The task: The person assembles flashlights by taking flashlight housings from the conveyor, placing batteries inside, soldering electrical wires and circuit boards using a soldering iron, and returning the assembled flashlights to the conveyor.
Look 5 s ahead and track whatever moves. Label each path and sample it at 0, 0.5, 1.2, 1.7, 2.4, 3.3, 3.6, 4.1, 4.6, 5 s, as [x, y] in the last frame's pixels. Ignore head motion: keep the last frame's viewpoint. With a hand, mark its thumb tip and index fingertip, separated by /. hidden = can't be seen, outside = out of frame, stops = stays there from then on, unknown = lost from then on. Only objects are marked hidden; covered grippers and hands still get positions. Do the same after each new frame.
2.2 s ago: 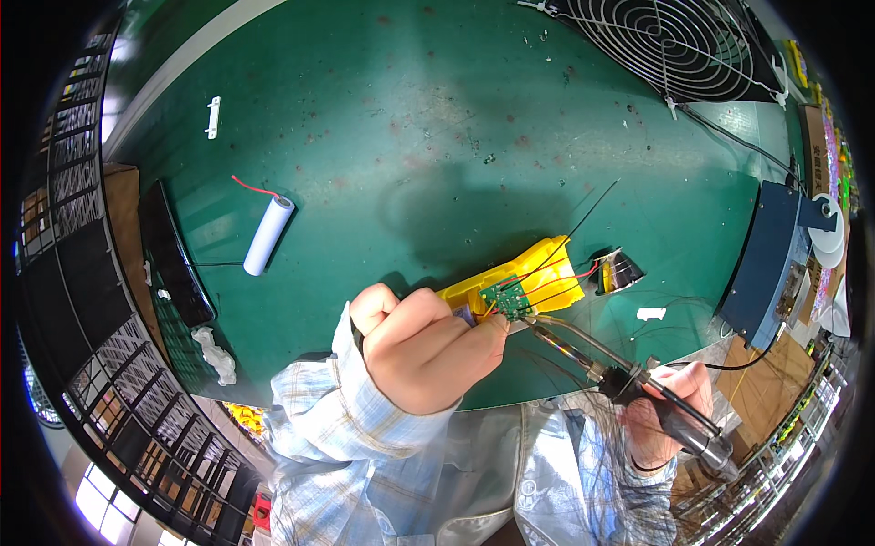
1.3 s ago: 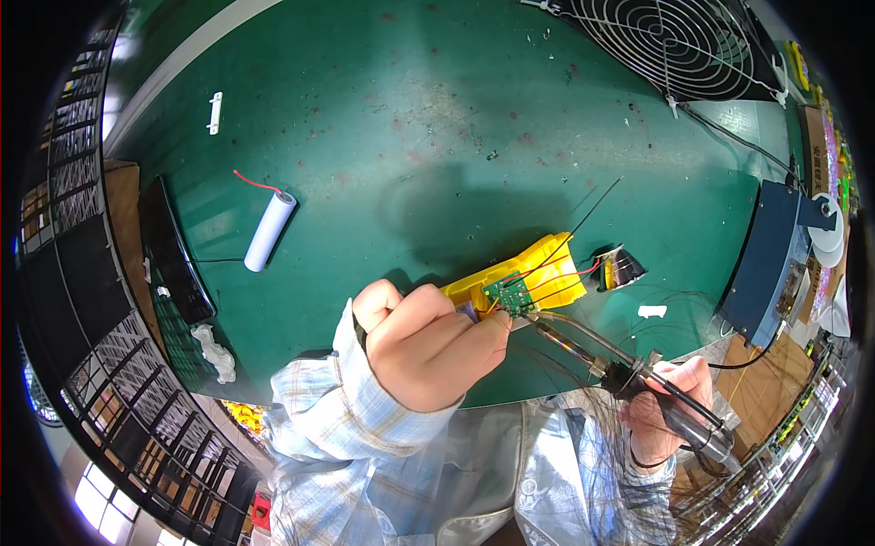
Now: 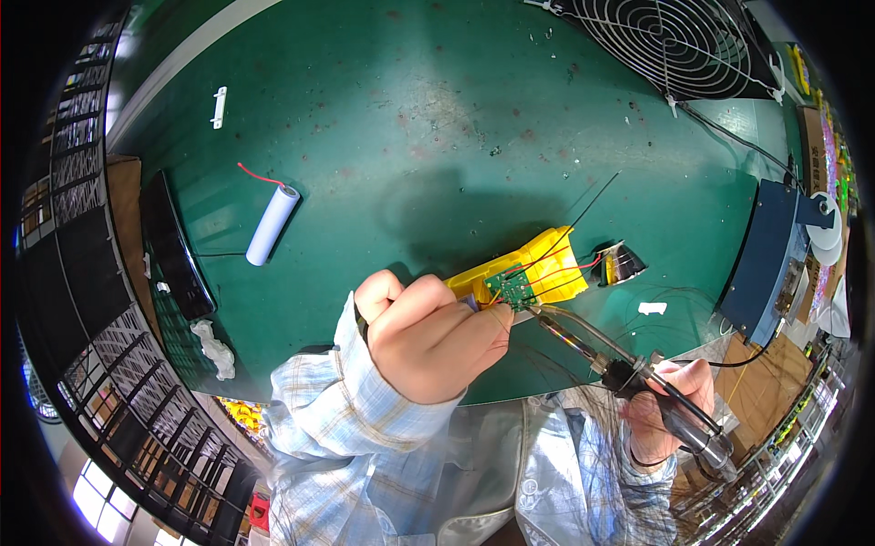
soldering iron: [640, 386] [629, 400] [615, 412] [659, 407] [716, 404] [720, 362] [725, 386] [702, 386] [687, 416] [676, 410]
yellow flashlight housing: [506, 278] [505, 277] [506, 275] [505, 277] [497, 276] outside stops
yellow flashlight housing: hidden hidden hidden hidden hidden hidden outside hidden [480, 313] [437, 417]
left hand: [491, 324]/[496, 316] [489, 323]/[496, 315] [494, 318]/[500, 312] [486, 316]/[494, 312] [470, 322]/[448, 264] unknown
right hand: [616, 394]/[655, 382] [598, 408]/[643, 406] [593, 426]/[609, 412] [643, 417]/[680, 411] [722, 414]/[722, 414] [717, 363]/[719, 356] [720, 365]/[716, 375] [685, 360]/[693, 377] [693, 427]/[693, 414] [679, 419]/[680, 407]

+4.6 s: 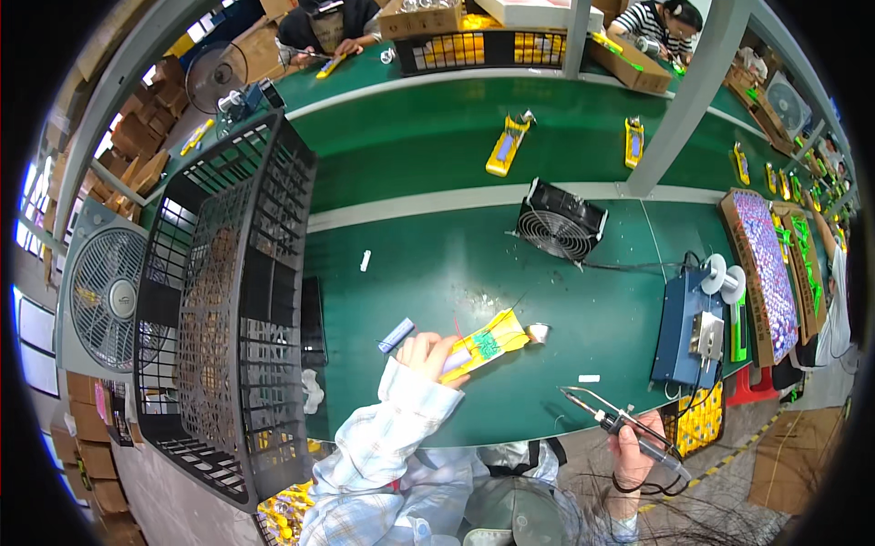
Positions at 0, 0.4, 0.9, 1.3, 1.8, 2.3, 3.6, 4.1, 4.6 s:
soldering iron: [622, 425] [612, 423] [592, 412] [575, 395] [562, 393] [559, 393] [561, 393] [575, 400] [585, 409]
yellow flashlight housing: [481, 347] [463, 359] [483, 358] [483, 358] [483, 355] [483, 355] [484, 357] [486, 359] [468, 366]
left hand: [461, 380]/[453, 340] [355, 441]/[351, 431] [469, 372]/[471, 363] [476, 386]/[477, 373] [471, 377]/[471, 373] [471, 377]/[470, 373] [470, 376]/[470, 372] [472, 375]/[472, 372] [374, 344]/[378, 351]
right hand: [625, 426]/[631, 427] [612, 422]/[619, 426] [589, 409]/[603, 417] [566, 400]/[587, 398] [547, 397]/[574, 393] [545, 397]/[572, 394] [551, 397]/[574, 396] [573, 396]/[593, 402] [585, 407]/[603, 413]

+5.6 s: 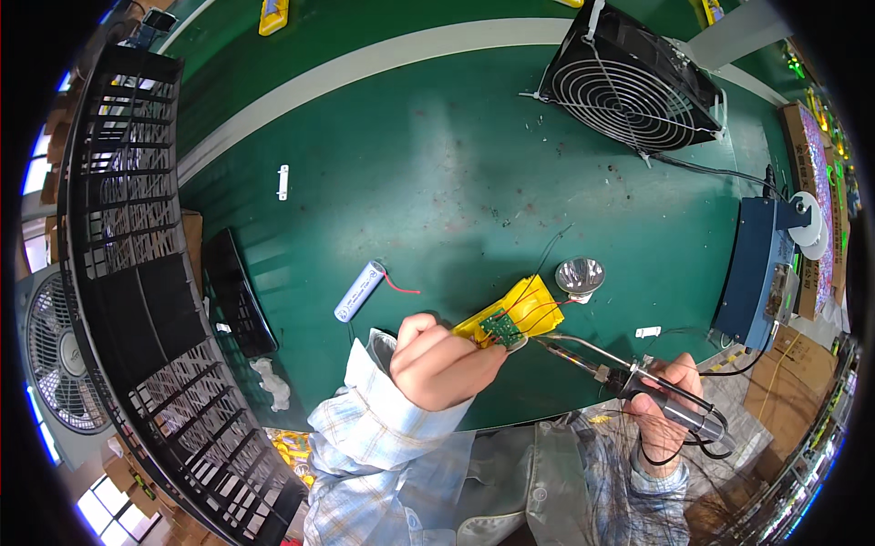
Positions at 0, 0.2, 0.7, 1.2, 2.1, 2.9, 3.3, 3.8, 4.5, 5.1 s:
soldering iron: [636, 389] [629, 383] [629, 383] [622, 383] [621, 382] [618, 384] [611, 393] [602, 402] [605, 404] [614, 396]
right hand: [634, 395]/[655, 388] [627, 393]/[653, 385] [624, 394]/[649, 385] [617, 393]/[644, 385] [610, 388]/[640, 381] [603, 396]/[635, 382] [590, 406]/[627, 397] [583, 408]/[616, 403] [589, 411]/[622, 407] [597, 405]/[631, 399]

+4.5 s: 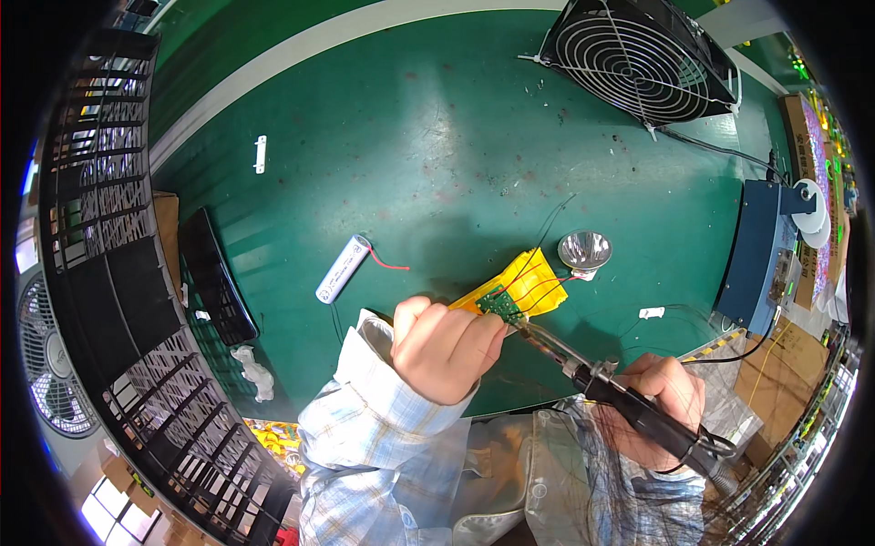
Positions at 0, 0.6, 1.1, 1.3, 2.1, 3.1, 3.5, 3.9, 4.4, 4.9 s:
soldering iron: [612, 392] [622, 384] [617, 383] [616, 383] [618, 382] [608, 389] [640, 389] [643, 394] [709, 391] [705, 374]
yellow flashlight housing: [499, 298] [498, 298] [498, 298] [497, 299] [498, 298] [498, 300] [498, 300] [502, 304] [501, 278] outside
left hand: [486, 329]/[495, 324] [484, 331]/[496, 324] [483, 331]/[495, 325] [484, 331]/[496, 325] [486, 330]/[495, 323] [486, 331]/[495, 325] [483, 328]/[495, 324] [485, 339]/[491, 329] [456, 294]/[421, 252] outside
right hand: [595, 400]/[632, 395] [603, 393]/[640, 387] [597, 395]/[635, 387] [595, 394]/[636, 389] [600, 395]/[636, 385] [591, 401]/[628, 399] [625, 403]/[663, 389] [628, 405]/[662, 392] [703, 405]/[714, 404] [690, 368]/[704, 372]

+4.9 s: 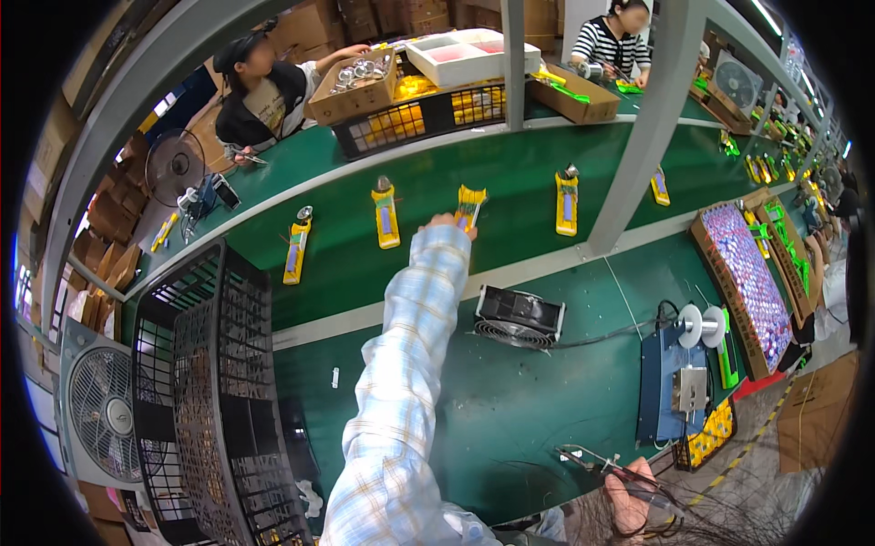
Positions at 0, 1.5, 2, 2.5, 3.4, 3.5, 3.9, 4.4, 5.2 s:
soldering iron: [623, 478] outside [581, 520] [565, 480] [565, 471] [561, 470] [553, 463] [552, 466] [540, 466]
yellow flashlight housing: [468, 212] [475, 246] [475, 246] [475, 246] [475, 246] [475, 246] [475, 246] hidden hidden
yellow flashlight housing: [386, 217] [426, 441] [467, 439] [476, 440] [482, 442] stops
left hand: [478, 232]/[453, 230] [420, 468]/[398, 453] [443, 470]/[436, 443] [444, 455]/[449, 445] [475, 463]/[470, 455] [473, 460]/[470, 453] stops
right hand: [606, 477]/[623, 477] outside [559, 524]/[572, 520] [550, 487]/[567, 481] [566, 467]/[581, 465] [556, 469]/[574, 467] [548, 465]/[568, 460] [543, 467]/[564, 462] [533, 469]/[551, 469]

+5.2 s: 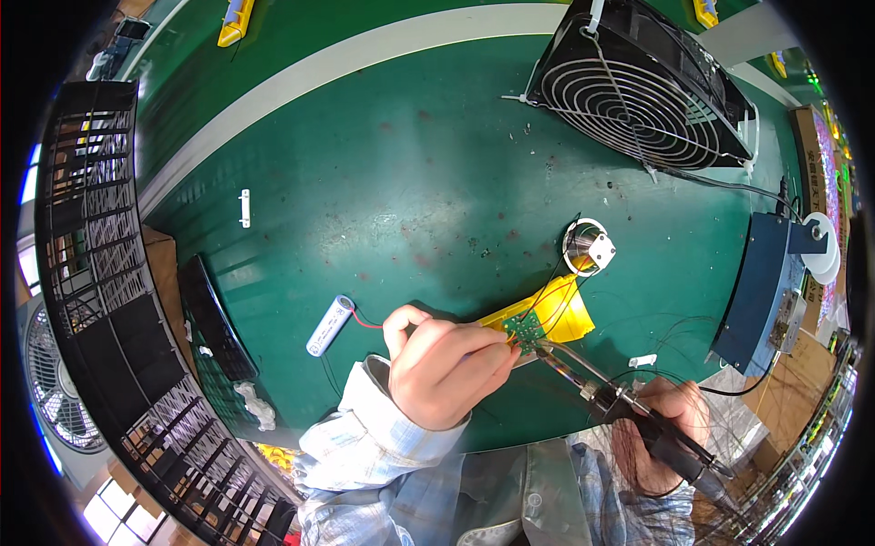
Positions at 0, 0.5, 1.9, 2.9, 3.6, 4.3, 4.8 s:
soldering iron: [625, 414] [659, 406] [660, 427] [644, 405] [640, 403] [642, 403] [637, 409]
yellow flashlight housing: [524, 324] [523, 323] [494, 328] [513, 324] stops
left hand: [500, 357]/[499, 354] [501, 356]/[499, 353] [472, 410]/[471, 401] [496, 369]/[499, 361] stops
right hand: [612, 415]/[642, 424] [659, 413]/[680, 410] [655, 440]/[678, 428] [644, 404]/[666, 401] [637, 405]/[666, 395] [637, 408]/[666, 400] [625, 417]/[660, 402]

